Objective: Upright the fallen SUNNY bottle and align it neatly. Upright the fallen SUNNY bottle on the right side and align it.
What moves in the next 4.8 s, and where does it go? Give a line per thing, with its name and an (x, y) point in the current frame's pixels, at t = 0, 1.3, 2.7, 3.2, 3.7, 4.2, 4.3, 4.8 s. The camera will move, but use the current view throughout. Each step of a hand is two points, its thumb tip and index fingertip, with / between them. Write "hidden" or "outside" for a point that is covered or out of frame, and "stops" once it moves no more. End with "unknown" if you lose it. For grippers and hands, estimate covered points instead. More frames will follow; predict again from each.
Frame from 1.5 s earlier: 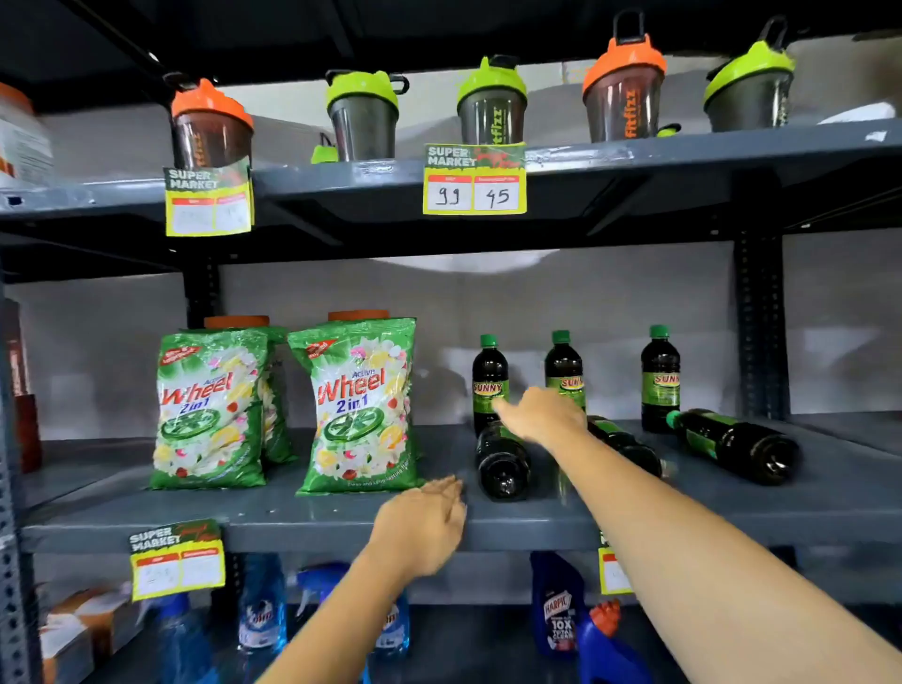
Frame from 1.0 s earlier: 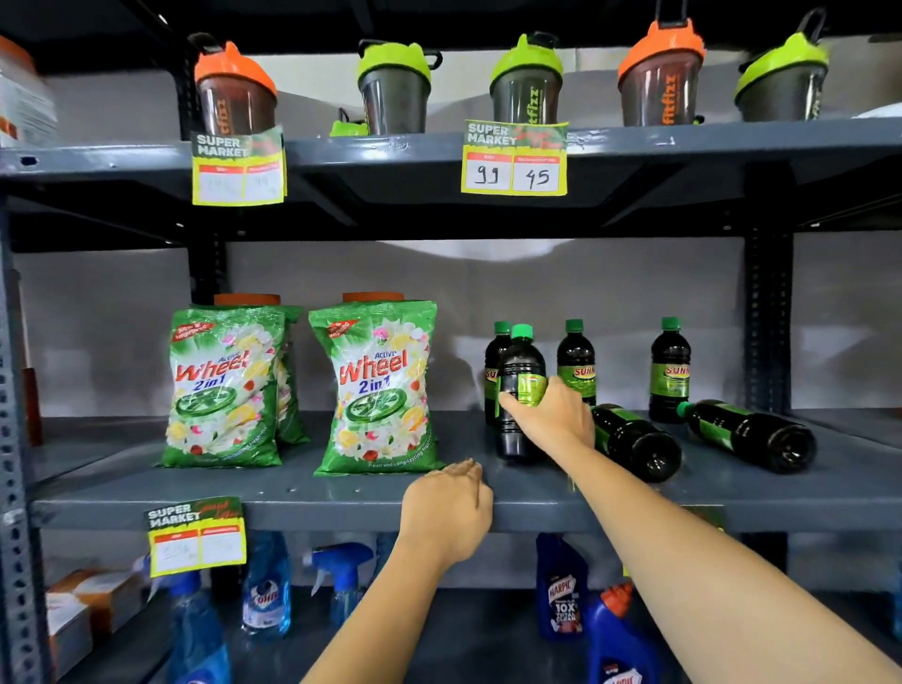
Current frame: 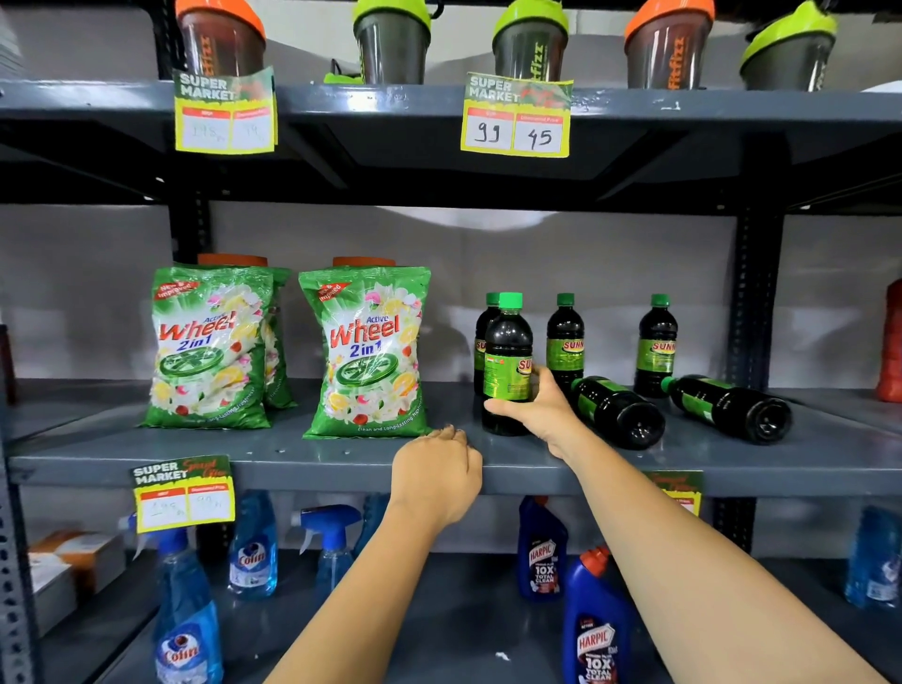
dark SUNNY bottle with green cap: (616, 410) (616, 410) (613, 413) (600, 367) stops
left hand: (466, 441)/(462, 425) (467, 442)/(458, 447) (606, 517)/(601, 481) (596, 488)/(597, 462) stops
right hand: (485, 407)/(515, 368) (477, 421)/(503, 393) (585, 392)/(613, 395) (592, 386)/(615, 352) (585, 410)/(621, 352) (584, 412)/(628, 350) (582, 413)/(628, 352) (582, 412)/(608, 385)

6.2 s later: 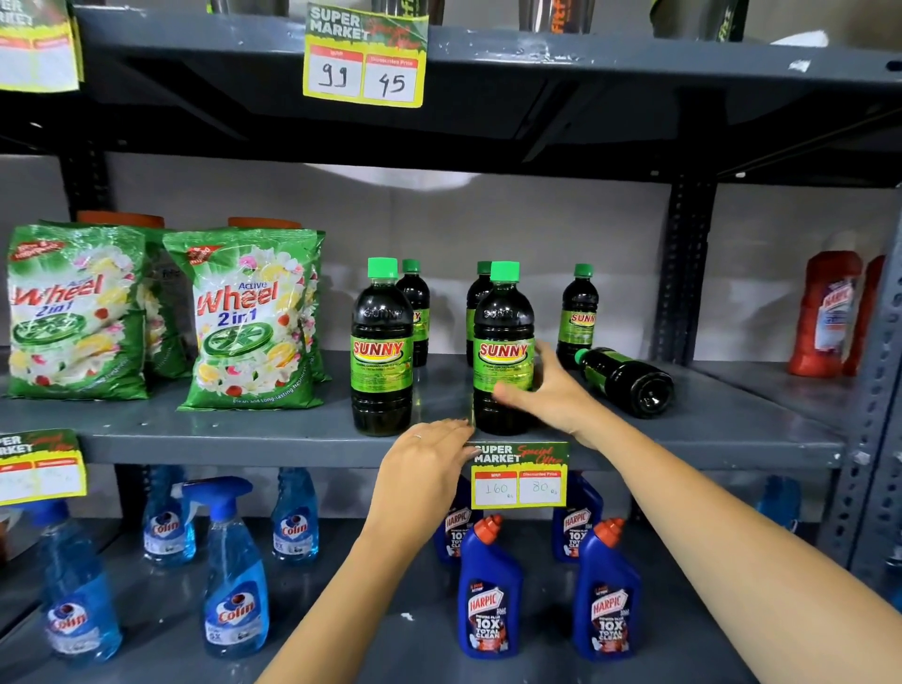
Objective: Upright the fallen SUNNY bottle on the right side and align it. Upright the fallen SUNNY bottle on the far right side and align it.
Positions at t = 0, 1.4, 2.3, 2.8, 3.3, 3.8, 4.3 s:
dark SUNNY bottle with green cap: (624, 381) (632, 341) (623, 340) (622, 341) (622, 341) (649, 353) (661, 356)
left hand: (468, 457)/(464, 428) (608, 436)/(581, 427) (604, 436)/(578, 430) (603, 436)/(578, 428) (604, 437)/(577, 431) (602, 436)/(576, 430) (606, 414)/(586, 387)
right hand: (498, 369)/(522, 339) (602, 378)/(630, 352) (601, 377)/(620, 347) (599, 380)/(617, 345) (601, 380)/(614, 351) (634, 404)/(635, 368) (660, 400)/(659, 350)

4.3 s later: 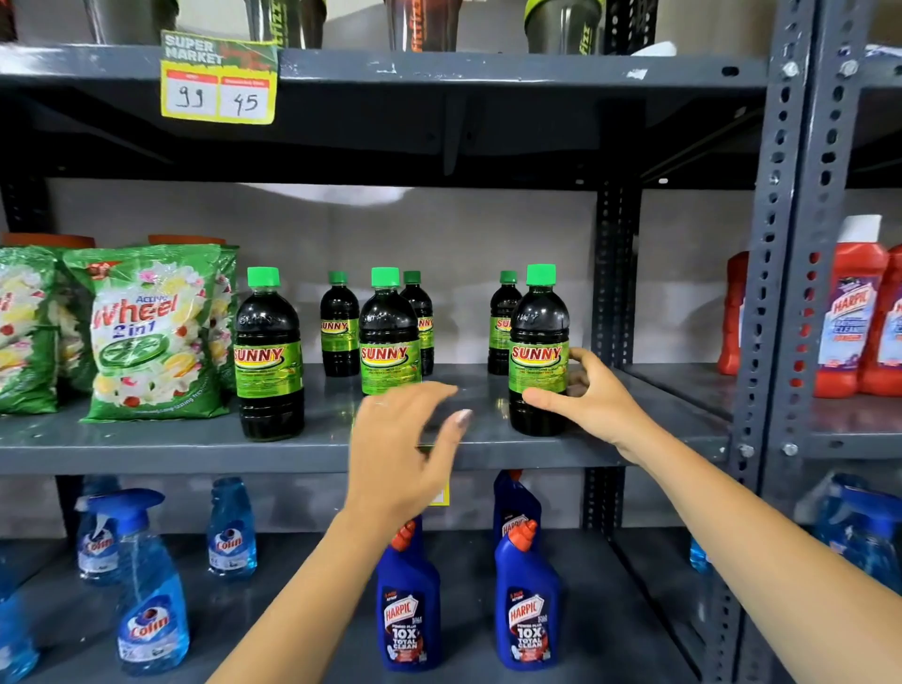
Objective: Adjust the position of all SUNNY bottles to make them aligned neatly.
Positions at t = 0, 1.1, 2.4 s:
left hand: (463, 411)/(453, 385) (414, 433)/(391, 404) (292, 431)/(273, 397)
right hand: (527, 397)/(550, 350) (522, 419)/(535, 371) (368, 430)/(398, 384)

